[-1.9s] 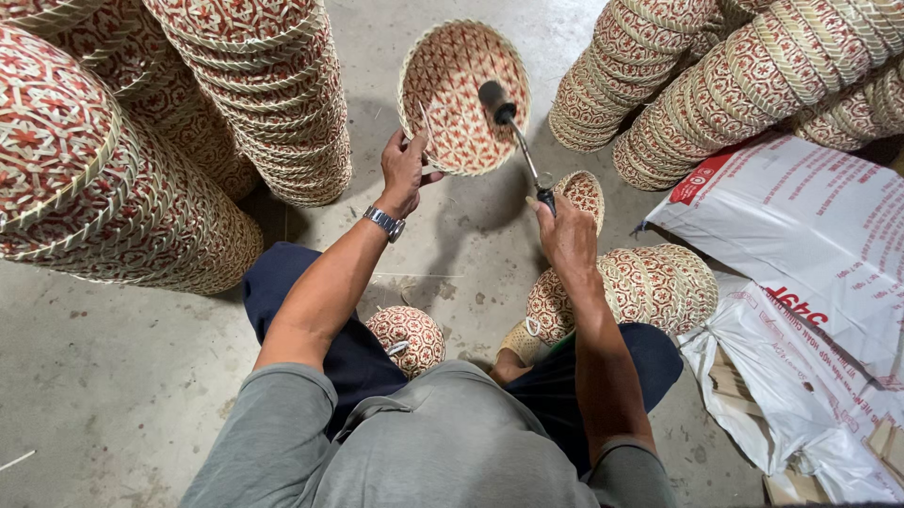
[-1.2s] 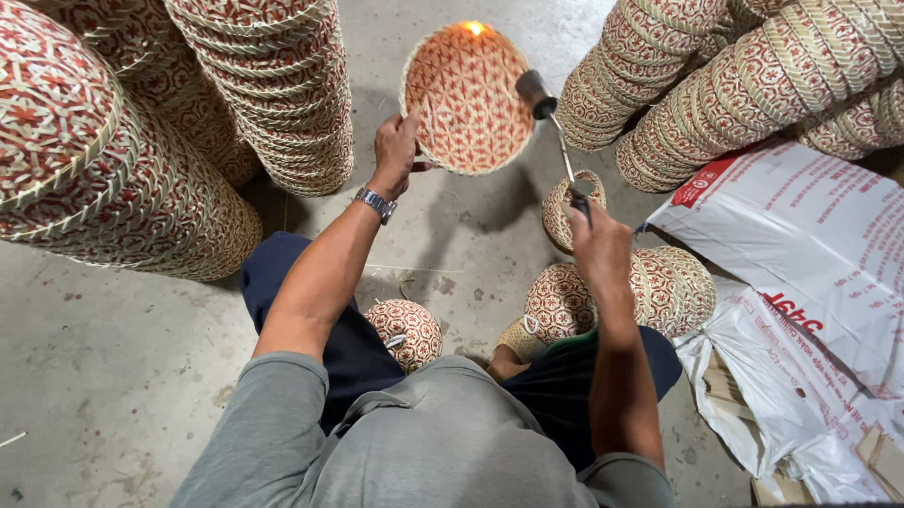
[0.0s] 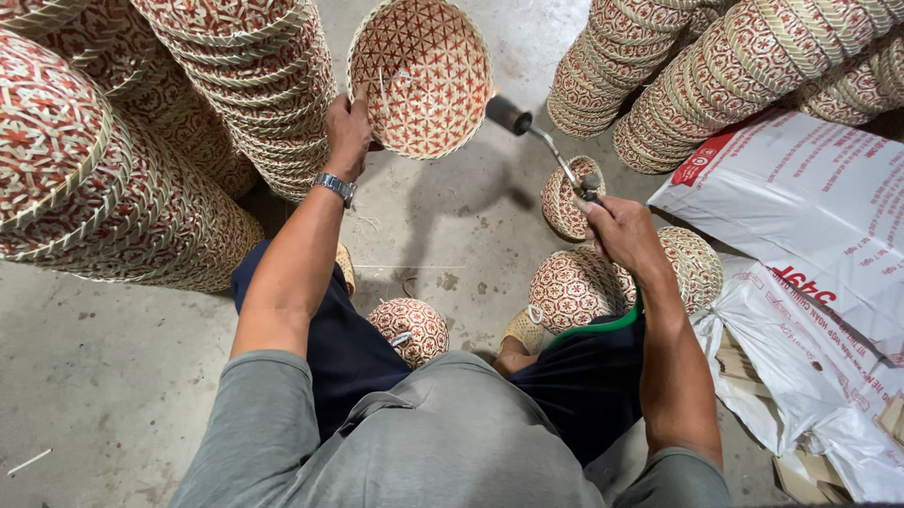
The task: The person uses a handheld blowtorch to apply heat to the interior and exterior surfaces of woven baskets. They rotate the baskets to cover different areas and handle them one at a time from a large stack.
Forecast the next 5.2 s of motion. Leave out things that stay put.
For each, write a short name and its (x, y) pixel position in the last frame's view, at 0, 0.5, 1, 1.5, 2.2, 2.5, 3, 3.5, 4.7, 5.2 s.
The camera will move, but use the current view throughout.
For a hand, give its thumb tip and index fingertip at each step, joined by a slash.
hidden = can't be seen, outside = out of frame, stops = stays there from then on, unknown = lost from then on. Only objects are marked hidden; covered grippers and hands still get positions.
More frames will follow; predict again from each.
gas blowtorch: (554, 151) (544, 152) (537, 151) (530, 148) (524, 158) (517, 159) (534, 154) (541, 142) (534, 150) (529, 146)
red-patterned woven basket: (420, 78) (408, 107) (405, 125) (409, 126) (406, 135) (419, 131) (423, 156) (400, 117) (389, 75) (387, 75)
left hand: (362, 91)/(370, 101) (352, 95)/(349, 110) (353, 97)/(341, 85) (370, 90)/(360, 86) (404, 102)/(398, 76) (421, 119)/(408, 94) (408, 111)/(409, 129) (328, 80)/(344, 80) (307, 77)/(330, 59) (315, 74)/(331, 69)
right hand: (581, 202)/(588, 230) (576, 197)/(585, 226) (566, 193)/(574, 217) (571, 196)/(574, 223) (569, 205)/(575, 232) (561, 208)/(562, 226) (574, 201)/(579, 226) (592, 200)/(585, 220) (579, 207)/(577, 229) (578, 205)/(573, 228)

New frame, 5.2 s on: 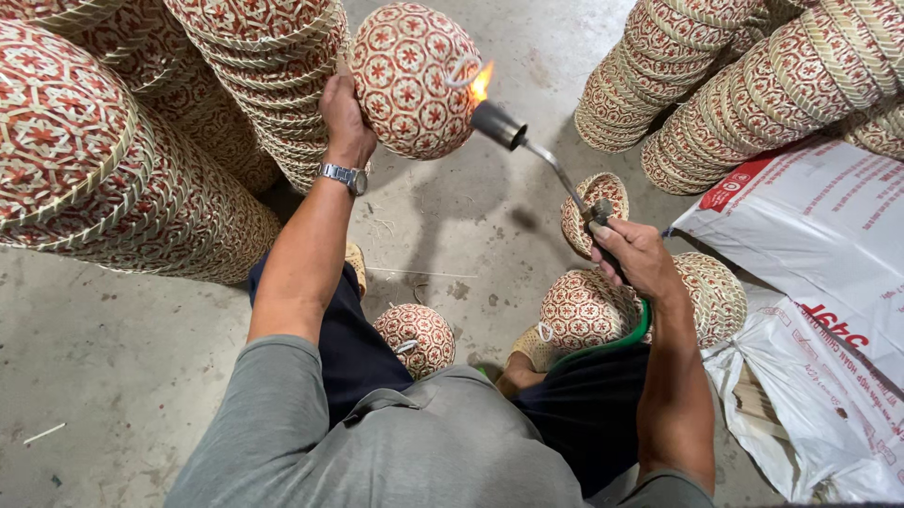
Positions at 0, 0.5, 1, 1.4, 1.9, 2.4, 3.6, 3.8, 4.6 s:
gas blowtorch: (554, 164) (560, 156) (554, 130) (517, 156) (556, 158) (597, 158) (546, 176) (567, 182) (562, 180)
red-patterned woven basket: (415, 80) (422, 77) (436, 93) (435, 95) (429, 90) (437, 83) (432, 100) (436, 102) (441, 106)
left hand: (344, 75)/(360, 70) (366, 61)/(379, 72) (398, 76)/(407, 83) (390, 84)/(397, 78) (367, 91)/(379, 77) (362, 62)/(376, 50) (369, 68)/(381, 66) (374, 70)/(387, 69) (388, 89)/(397, 79)
right hand: (598, 228)/(592, 251) (597, 215)/(598, 243) (592, 191)/(584, 203) (570, 210)/(568, 208) (596, 217)/(600, 244) (643, 212)/(642, 238) (606, 228)/(611, 252) (615, 223)/(626, 253) (617, 221)/(631, 246)

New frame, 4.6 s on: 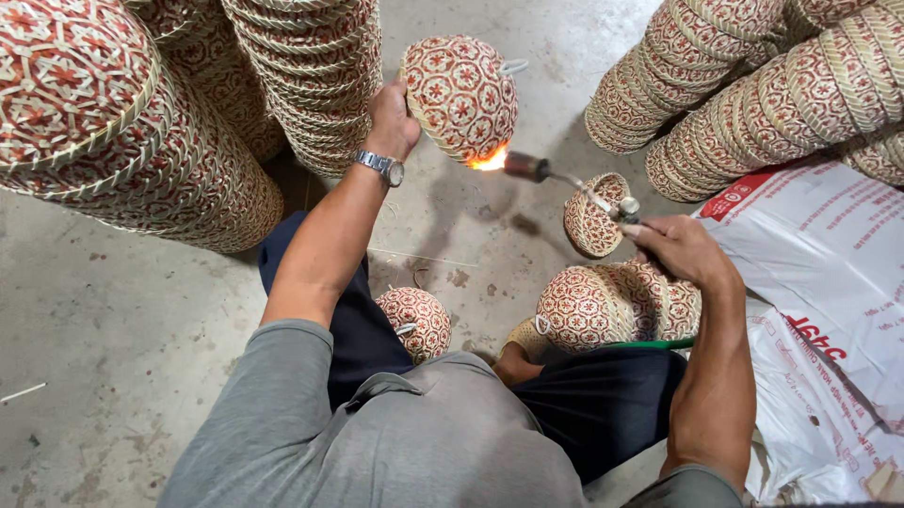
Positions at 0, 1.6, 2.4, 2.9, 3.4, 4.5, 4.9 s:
gas blowtorch: (576, 183) (583, 164) (583, 158) (607, 134) (616, 138) (695, 163) (725, 154)
red-patterned woven basket: (459, 97) outside hidden hidden hidden hidden hidden
left hand: (408, 75)/(418, 66) outside unknown
right hand: (626, 229)/(637, 255) (608, 219)/(603, 243) (607, 218)/(604, 244) (619, 199)/(611, 221) (627, 201)/(619, 224) (690, 220)/(679, 238) (718, 222)/(708, 226)

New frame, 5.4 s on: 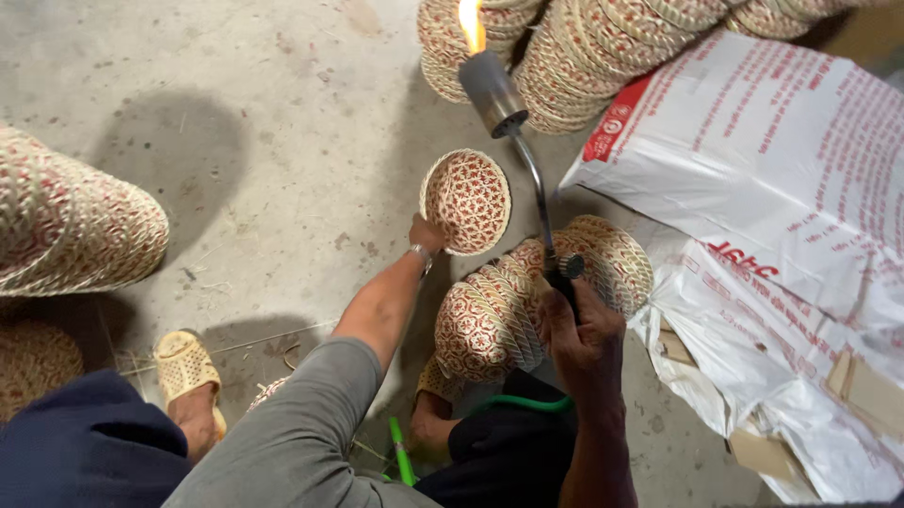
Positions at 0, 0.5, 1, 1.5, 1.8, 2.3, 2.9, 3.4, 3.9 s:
gas blowtorch: (537, 181) (534, 181) hidden hidden hidden (389, 179) (353, 301) (365, 287) (367, 283)
red-patterned woven basket: (466, 202) (394, 249) (227, 220) (147, 237) (139, 238) (48, 180) (125, 208) (145, 211) (162, 231)
left hand: (439, 225)/(424, 220) (384, 290)/(376, 278) (223, 288)/(217, 267) (140, 279)/(134, 255) (148, 283)/(122, 256) (106, 272)/(74, 245) (134, 267)/(115, 242) (139, 275)/(127, 248) (139, 290)/(137, 259)
right hand: (546, 290)/(539, 298) (538, 281)/(553, 286) (407, 240)/(423, 244) unknown

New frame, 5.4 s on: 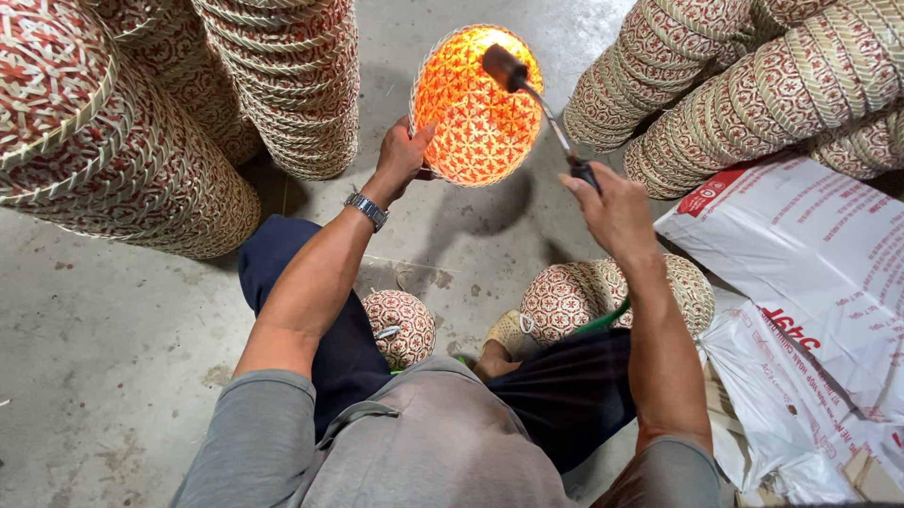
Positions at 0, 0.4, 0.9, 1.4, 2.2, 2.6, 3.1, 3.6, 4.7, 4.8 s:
gas blowtorch: (548, 116) (530, 131) (588, 75) (609, 71) (587, 98) (491, 159) (534, 129) (548, 132) (565, 106) (560, 130)
red-patterned woven basket: (476, 104) (460, 83) (461, 75) (505, 126) (494, 173) (473, 137) (455, 130) (447, 108) (436, 76) (437, 74)
left hand: (434, 122)/(434, 122) (421, 115)/(420, 117) (433, 131)/(429, 120) (445, 152)/(427, 146) (434, 159)/(444, 154) (418, 143)/(421, 129) (407, 143)/(394, 118) (405, 131)/(390, 111) (391, 113)/(377, 94) (390, 113)/(375, 95)
right hand: (567, 179)/(581, 177) (545, 187)/(564, 188) (558, 146)/(566, 169) (580, 151)/(588, 156) (587, 166)/(587, 181) (517, 214)/(529, 213) (549, 187)/(566, 195) (563, 191)/(575, 197) (583, 167)/(591, 186) (582, 186)/(593, 204)

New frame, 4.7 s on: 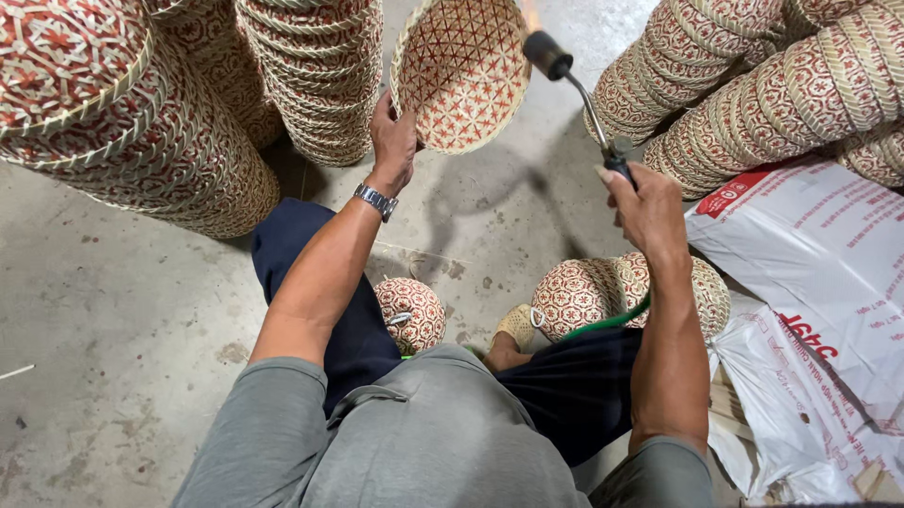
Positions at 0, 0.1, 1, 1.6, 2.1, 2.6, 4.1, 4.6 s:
gas blowtorch: (590, 109) (583, 133) (528, 130) (530, 152) (568, 114) (553, 160) (604, 156) (574, 168)
red-patterned woven basket: (460, 71) (461, 69) (475, 61) (463, 47) (483, 69) (493, 85) (445, 168) (450, 131)
left hand: (413, 105)/(400, 84) (412, 105)/(397, 85) (422, 105)/(416, 84) (418, 94)/(397, 72) (436, 108)/(430, 91) (434, 101)/(437, 95) (434, 182)/(431, 182) (416, 100)/(422, 116)
right hand: (604, 171)/(609, 191) (602, 191)/(610, 210) (545, 185)/(564, 201) (558, 209)/(577, 221) (575, 181)/(587, 193) (571, 212)/(587, 218) (610, 215)/(608, 231) (604, 229)/(603, 244)

